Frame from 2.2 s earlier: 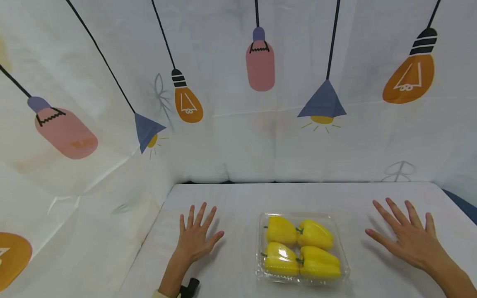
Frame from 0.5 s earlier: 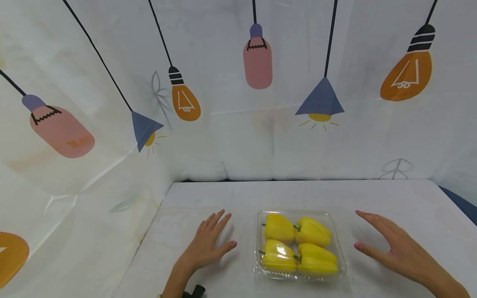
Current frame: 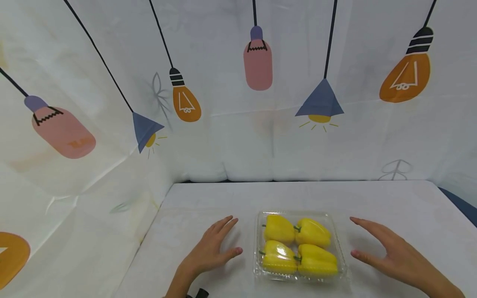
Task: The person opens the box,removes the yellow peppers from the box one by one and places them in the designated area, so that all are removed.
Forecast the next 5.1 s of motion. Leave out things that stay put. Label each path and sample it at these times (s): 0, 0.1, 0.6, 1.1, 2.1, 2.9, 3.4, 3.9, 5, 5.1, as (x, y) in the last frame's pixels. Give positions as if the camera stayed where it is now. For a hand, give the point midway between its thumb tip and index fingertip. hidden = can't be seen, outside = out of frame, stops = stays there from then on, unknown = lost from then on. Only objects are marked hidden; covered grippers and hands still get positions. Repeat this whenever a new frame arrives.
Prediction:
left hand: (240, 237) (241, 238) (245, 243) (250, 250) unknown
right hand: (355, 238) (354, 240) (349, 245) (346, 251) (343, 257) stops

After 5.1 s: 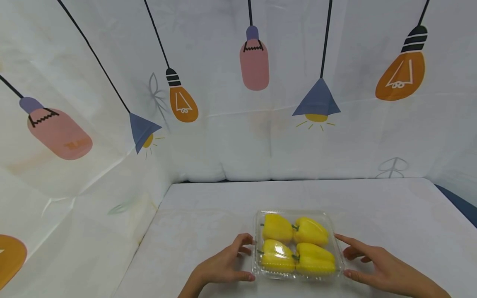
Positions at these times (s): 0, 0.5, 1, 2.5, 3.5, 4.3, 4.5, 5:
right hand: (343, 256) (342, 256) (342, 256) (343, 257) (343, 257) (343, 257) (343, 257) (347, 266)

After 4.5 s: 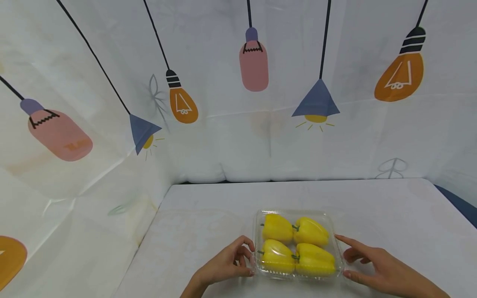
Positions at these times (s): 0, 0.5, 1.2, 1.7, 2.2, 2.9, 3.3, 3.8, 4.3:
left hand: (255, 265) (254, 265) (254, 264) (255, 264) (255, 264) (255, 263) (253, 253) (254, 257) (254, 258)
right hand: (343, 258) (347, 267) (349, 283) (350, 287) (351, 288) (348, 280) (355, 271) (360, 256) (359, 235)

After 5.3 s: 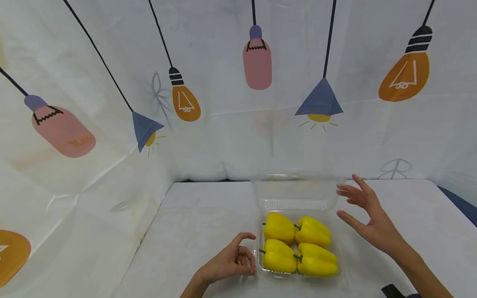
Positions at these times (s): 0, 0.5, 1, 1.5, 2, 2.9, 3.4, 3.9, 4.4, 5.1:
right hand: (351, 201) (335, 206) (330, 210) (328, 213) (327, 213) (326, 212) (326, 213) (327, 214) (334, 223) (339, 239)

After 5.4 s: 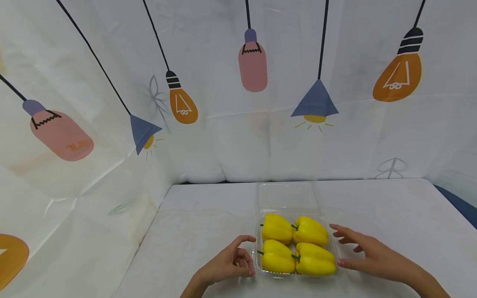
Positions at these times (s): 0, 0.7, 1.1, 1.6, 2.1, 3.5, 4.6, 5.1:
left hand: (255, 258) (255, 259) (255, 258) (252, 252) (260, 251) (272, 258) (271, 254) (267, 248)

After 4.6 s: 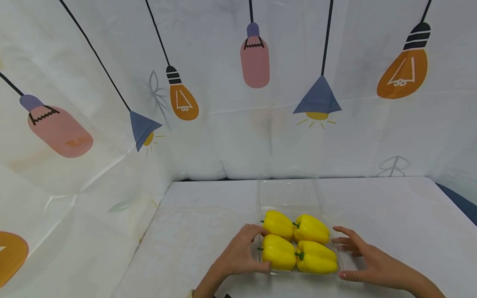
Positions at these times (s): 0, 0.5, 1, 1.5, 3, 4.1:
yellow bell pepper: (279, 252) (276, 250) (272, 249) (264, 247) (234, 231) (236, 230)
left hand: (273, 253) (268, 247) (264, 245) (254, 244) (225, 229) (230, 230)

